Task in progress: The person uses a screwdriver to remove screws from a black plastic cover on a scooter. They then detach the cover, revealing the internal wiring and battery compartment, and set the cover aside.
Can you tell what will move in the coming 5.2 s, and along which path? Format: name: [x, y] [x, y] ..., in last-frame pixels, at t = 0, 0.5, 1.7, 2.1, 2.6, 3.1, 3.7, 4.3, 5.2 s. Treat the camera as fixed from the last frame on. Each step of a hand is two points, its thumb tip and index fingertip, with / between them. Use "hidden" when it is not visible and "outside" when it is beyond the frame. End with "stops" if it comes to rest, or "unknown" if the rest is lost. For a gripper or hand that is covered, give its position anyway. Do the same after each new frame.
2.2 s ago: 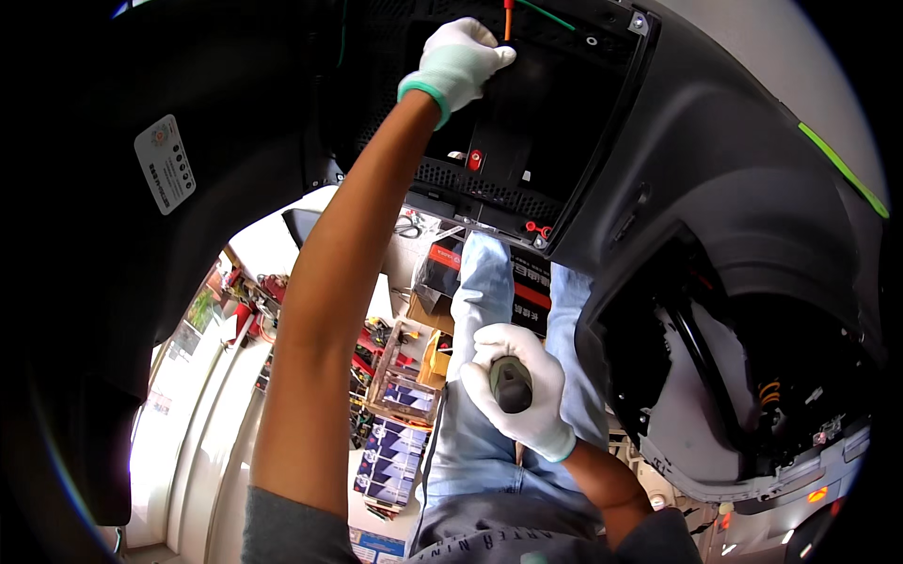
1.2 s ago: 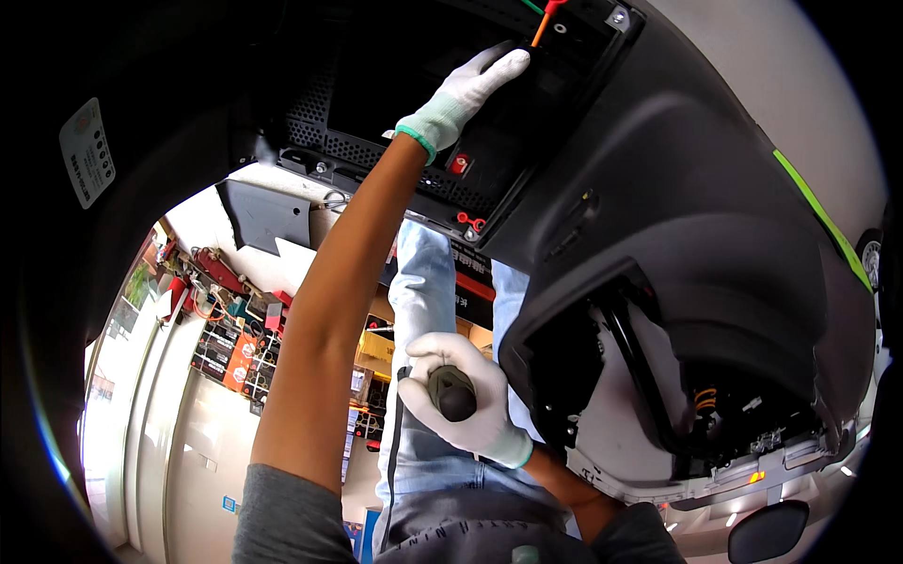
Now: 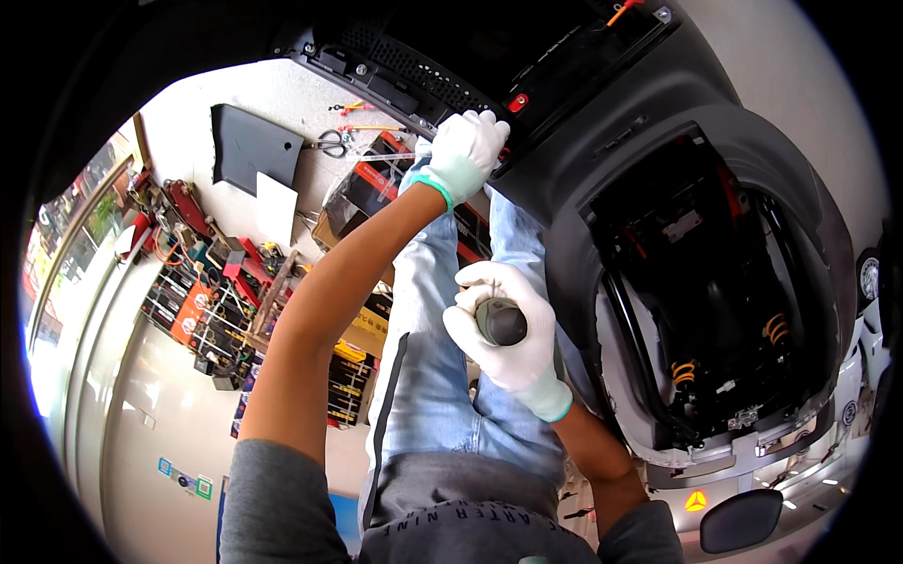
green-handled screwdriver: [499, 320] [494, 316] [502, 326] [495, 317] [461, 265] [453, 226] [450, 266] [462, 263] [467, 199]
orange battery cable with red caps: [502, 154] hidden [520, 107] [521, 121] [487, 151] [487, 151] [487, 151] [487, 151] [497, 139]
left hand: [487, 140]/[491, 135] [513, 156]/[503, 144] [508, 89]/[506, 86] [514, 108]/[508, 104] [332, 149]/[331, 146] [362, 150]/[355, 157] [384, 224]/[409, 218] [442, 216]/[439, 242] [490, 128]/[491, 126]
right hand: [452, 314]/[462, 281] [444, 312]/[452, 279] [453, 318]/[461, 285] [453, 318]/[458, 284] [448, 262]/[454, 236] [447, 239]/[457, 222] [421, 256]/[423, 232] [437, 248]/[454, 234] [498, 160]/[485, 163]

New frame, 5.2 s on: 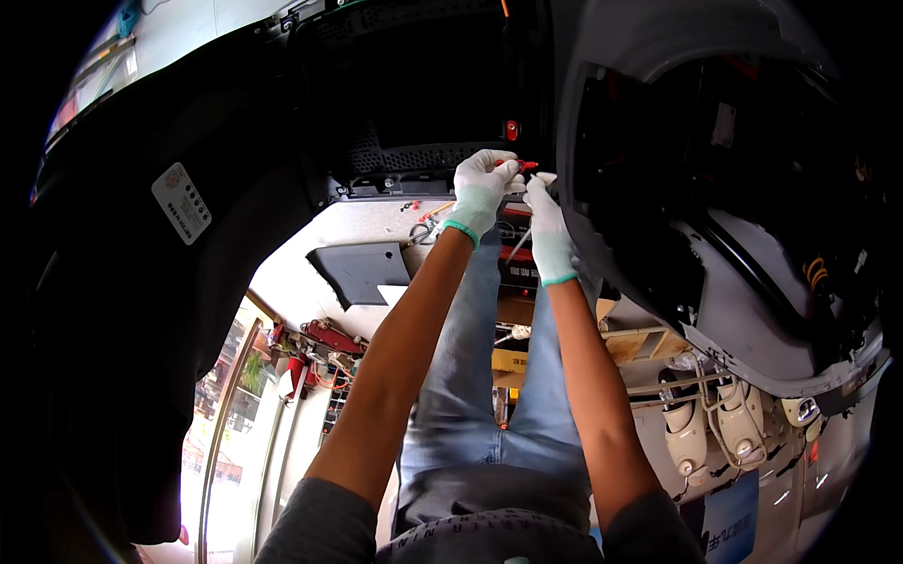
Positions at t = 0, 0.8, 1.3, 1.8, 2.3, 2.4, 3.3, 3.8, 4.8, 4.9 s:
green-handled screwdriver: [533, 228] [539, 176] [552, 262] [561, 268] [557, 258] [557, 255] [529, 243] [517, 193] [524, 193] [525, 197]
orange battery cable with red caps: [523, 165] [522, 163] [532, 172] [525, 129] [527, 134] [526, 134] [528, 133] [516, 128] stops
left hand: [512, 160]/[513, 156] [515, 157]/[519, 157] [526, 172]/[527, 173] [507, 123]/[514, 122] [507, 130]/[517, 127] [508, 131]/[517, 127] [508, 124]/[512, 123] [502, 117]/[499, 121] [499, 113]/[502, 114] [501, 114]/[505, 115]
right hand: [536, 181]/[529, 190] [517, 177]/[523, 176] [520, 251]/[528, 243] [565, 307]/[582, 277] [572, 302]/[581, 268] [573, 300]/[580, 265] [545, 284]/[539, 242] [568, 193]/[509, 176] [582, 198]/[521, 181] [589, 208]/[524, 192]

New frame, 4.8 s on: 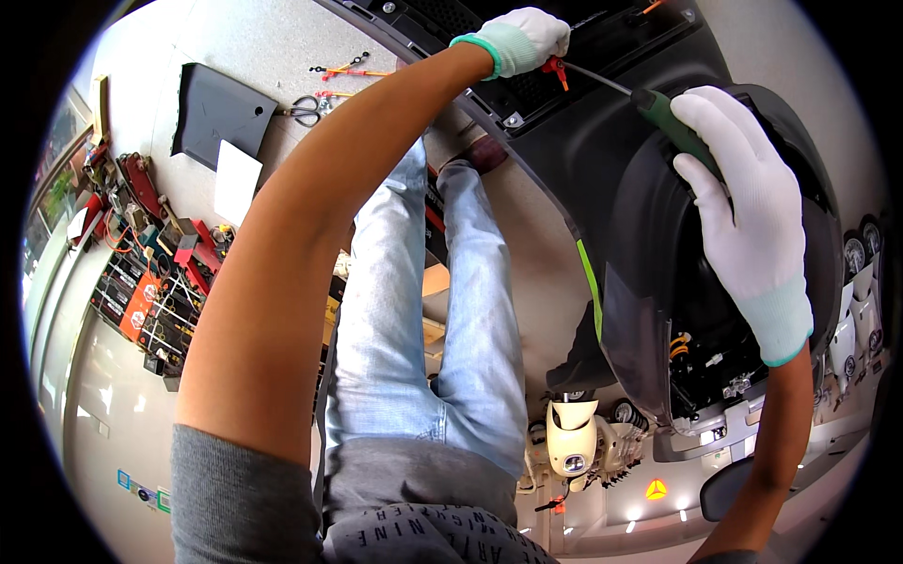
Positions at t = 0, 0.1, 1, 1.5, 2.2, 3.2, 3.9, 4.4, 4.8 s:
green-handled screwdriver: [657, 110] [652, 113] [681, 91] [658, 88] [625, 84] [637, 94] [636, 85] [640, 95] [631, 93]
orange battery cable with red caps: [559, 70] [561, 71] [566, 67] [559, 69] [558, 71] [572, 85] [566, 71] [570, 82] [572, 86]
left hand: [558, 49]/[554, 52] [559, 52]/[556, 55] [575, 49]/[568, 52] [563, 50]/[559, 51] [542, 50]/[554, 47] [561, 79]/[571, 64] [572, 84]/[564, 57] [552, 84]/[571, 70] [580, 72]/[574, 69]
right hand: [697, 155]/[686, 103] [693, 167]/[678, 111] [728, 122]/[710, 81] [715, 125]/[696, 76] [656, 110]/[634, 43] [679, 119]/[655, 61] [659, 92]/[667, 59] [666, 93]/[675, 73] [654, 90]/[674, 81]

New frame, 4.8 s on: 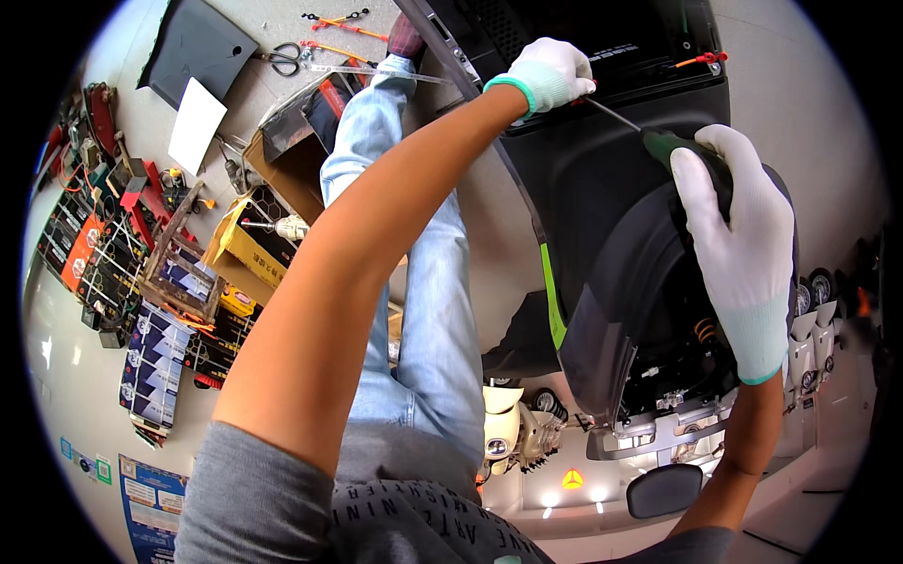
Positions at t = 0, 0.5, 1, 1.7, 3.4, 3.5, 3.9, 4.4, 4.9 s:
green-handled screwdriver: [663, 145] [664, 129] hidden hidden [670, 157] [661, 154] [670, 153] [661, 147] [649, 131]
orange battery cable with red caps: [578, 99] [579, 88] hidden hidden [611, 134] [611, 134] [578, 90] stops
left hand: [590, 87]/[583, 82] [583, 100]/[583, 77] [499, 98]/[501, 83] [699, 327]/[694, 308] [688, 359]/[675, 353] [659, 313]/[642, 310] [559, 104]/[549, 115] [569, 105]/[554, 115] [569, 112]/[559, 125]
right hand: [687, 153]/[705, 148] [690, 127]/[702, 127] [614, 85]/[625, 73] [632, 80]/[659, 100] [655, 165]/[675, 118] [654, 168]/[673, 122] [683, 173]/[694, 142] [692, 190]/[681, 143] [685, 192]/[671, 141]

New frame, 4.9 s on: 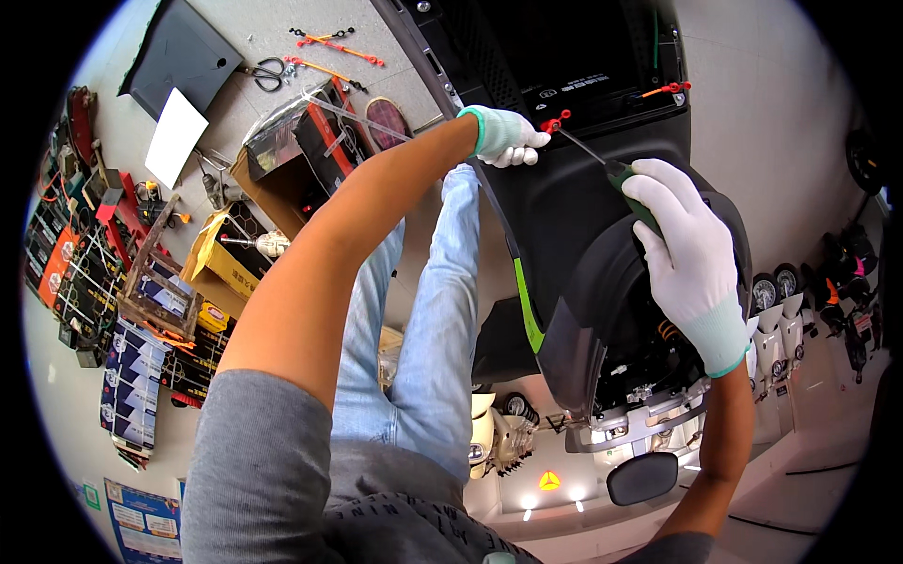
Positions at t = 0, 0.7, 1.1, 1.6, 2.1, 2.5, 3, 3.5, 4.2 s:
green-handled screwdriver: [621, 176] [623, 180] [625, 188] [621, 192] [621, 188] [623, 186] [615, 202] [607, 207] [616, 182]
left hand: [546, 140]/[536, 152] [552, 145]/[537, 158] [546, 138]/[538, 142] [544, 138]/[540, 143] [544, 137]/[543, 142] [541, 135]/[541, 142] [540, 131]/[545, 142] stops
right hand: [647, 224]/[639, 186] [643, 215]/[647, 176] [646, 230]/[656, 186] [641, 232]/[642, 194] [639, 215]/[647, 198] [637, 220]/[654, 181] [628, 217]/[650, 185] [610, 247]/[634, 212] [618, 197]/[635, 212]

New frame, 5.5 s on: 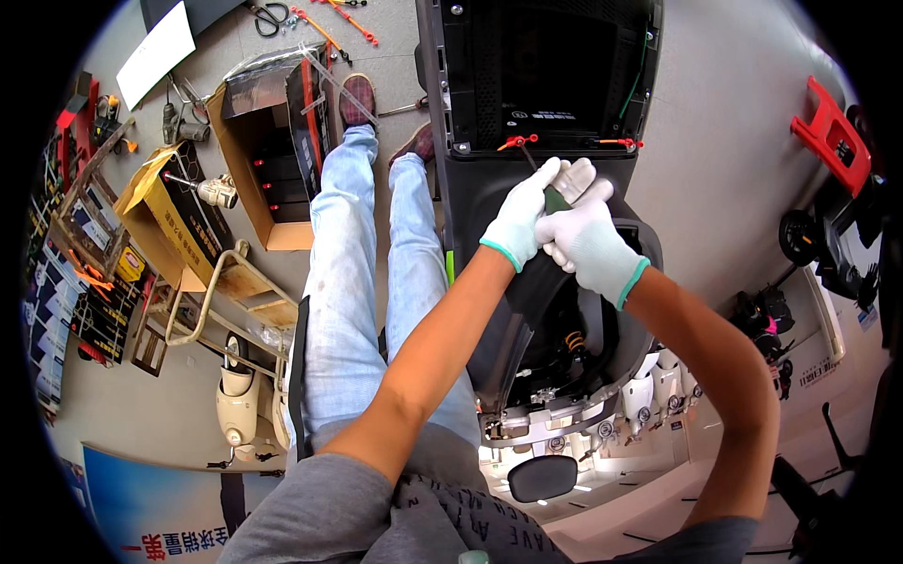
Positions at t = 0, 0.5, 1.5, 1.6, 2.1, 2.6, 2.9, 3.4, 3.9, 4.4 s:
green-handled screwdriver: [553, 199] [564, 208] [687, 209] [690, 212] [687, 207] [686, 204] [679, 198] [684, 242] [687, 250] [692, 248]
orange battery cable with red caps: [515, 142] [515, 142] [502, 135] [498, 136] [516, 130] [502, 130] [494, 130] [482, 130] hidden hidden
black scooter battery: [555, 127] [555, 127] [555, 127] [555, 127] [555, 127] [555, 127] [561, 125] [540, 119] [544, 130] [535, 121]
left hand: [554, 158]/[568, 166] [561, 179]/[561, 178] [518, 138]/[512, 131] [510, 135]/[510, 131] [514, 139]/[517, 130] [515, 134]/[523, 119] [579, 136]/[568, 120] [562, 112]/[545, 103] [560, 124]/[547, 116] [552, 109]/[538, 104]
right hand: [540, 233]/[547, 219] [554, 231]/[564, 235] [660, 237]/[682, 228] [661, 236]/[684, 229] [660, 231]/[681, 227] [659, 229]/[677, 222] [654, 228]/[675, 219] [662, 263]/[684, 253] [661, 274]/[688, 265] [664, 271]/[687, 263]

